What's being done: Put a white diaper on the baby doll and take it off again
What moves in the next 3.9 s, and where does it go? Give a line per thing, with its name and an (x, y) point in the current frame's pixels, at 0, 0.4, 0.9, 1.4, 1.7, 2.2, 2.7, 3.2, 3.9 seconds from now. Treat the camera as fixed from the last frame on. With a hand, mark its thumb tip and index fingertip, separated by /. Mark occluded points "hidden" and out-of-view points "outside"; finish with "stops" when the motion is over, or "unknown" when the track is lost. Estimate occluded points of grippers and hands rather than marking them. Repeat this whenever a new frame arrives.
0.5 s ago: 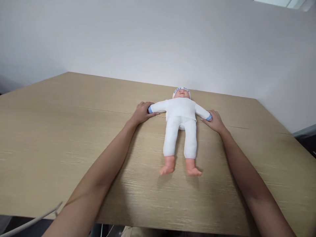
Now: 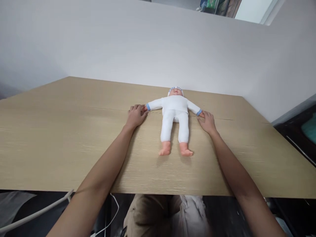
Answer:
white diaper with orange print: (194, 216) (194, 216) (193, 218) outside outside (178, 235) (175, 220) (172, 195) (170, 190)
left hand: (147, 112)/(145, 107) (153, 133)/(148, 123) (184, 212)/(183, 211) outside outside/(183, 220) (175, 234)/(167, 212) outside/(169, 227) (159, 146)/(176, 136) (183, 149)/(186, 149)
right hand: (198, 118)/(200, 110) (200, 133)/(203, 123) (203, 203)/(203, 197) outside outside/(196, 223) (204, 233)/(201, 213) (162, 190)/(164, 167) (163, 190)/(164, 167) (162, 193)/(163, 168)

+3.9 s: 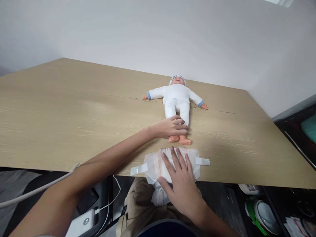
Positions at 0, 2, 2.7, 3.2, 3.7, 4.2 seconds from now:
baby doll in white outfit: (177, 101) (169, 96) (176, 95) (175, 99) stops
white diaper with orange print: (168, 175) (170, 124) stops
left hand: (183, 138)/(185, 138) (188, 94)/(188, 85) (191, 114)/(192, 103) (182, 123)/(186, 113) (154, 125)/(163, 123) (151, 126)/(163, 124)
right hand: (160, 178)/(162, 155) (167, 112)/(165, 110) (189, 122)/(195, 112) (185, 120)/(190, 106) (192, 126)/(185, 126) (193, 127)/(185, 126)

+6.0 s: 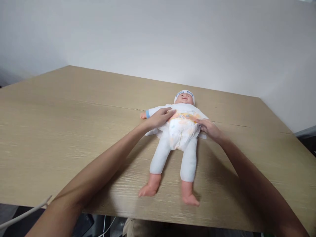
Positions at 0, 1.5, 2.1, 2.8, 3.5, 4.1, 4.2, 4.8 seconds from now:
white diaper with orange print: (182, 130) (179, 134) (178, 134) (181, 134) (179, 133) (179, 136) stops
left hand: (178, 111)/(168, 117) (199, 137)/(198, 126) (199, 136)/(203, 113) (166, 123)/(167, 119) (156, 130)/(151, 131) (156, 119)/(148, 129) (159, 116)/(151, 127) (177, 112)/(169, 123)

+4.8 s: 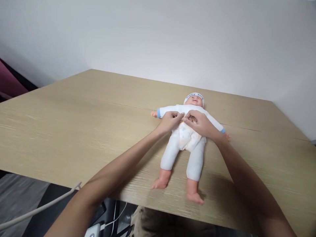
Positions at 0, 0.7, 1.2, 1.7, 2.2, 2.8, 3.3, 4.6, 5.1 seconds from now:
left hand: (186, 112)/(177, 122) (180, 117)/(178, 116) (179, 118)/(182, 115) (180, 157)/(179, 160) (184, 146)/(175, 146) (180, 145)/(177, 148) (180, 145)/(175, 142) (185, 151)/(183, 143) (181, 149)/(182, 143)
right hand: (182, 119)/(188, 123) (185, 119)/(194, 121) (190, 119)/(197, 121) (183, 183)/(182, 180) (193, 152)/(192, 149) (188, 155)/(187, 148) (192, 148)/(199, 143) (189, 150)/(193, 153) (190, 150)/(190, 149)

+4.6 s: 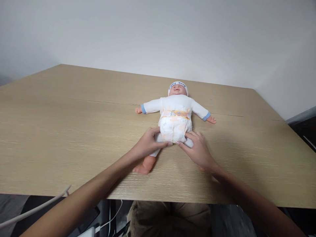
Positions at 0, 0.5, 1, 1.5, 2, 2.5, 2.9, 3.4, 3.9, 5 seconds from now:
left hand: (173, 143)/(171, 135) (170, 142)/(171, 135) (164, 142)/(169, 134) (168, 140)/(171, 135) (169, 140)/(172, 134) (168, 133)/(171, 135) (165, 126)/(168, 135) (162, 125)/(168, 131) (164, 127)/(166, 135) (167, 131)/(171, 131)

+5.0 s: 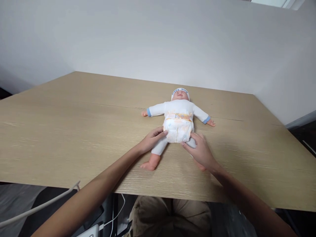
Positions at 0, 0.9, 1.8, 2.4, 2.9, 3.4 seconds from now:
baby doll in white outfit: (178, 120) (179, 119) (179, 123) (204, 192) outside outside
white diaper with orange print: (178, 128) (178, 128) (179, 133) (218, 214) outside outside
left hand: (170, 132)/(173, 132) (159, 119)/(158, 115) (166, 119)/(161, 120) (170, 217)/(167, 180) unknown
right hand: (183, 143)/(184, 141) (200, 122)/(202, 116) (192, 123)/(193, 118) (214, 164)/(205, 151) (203, 230)/(192, 206) outside

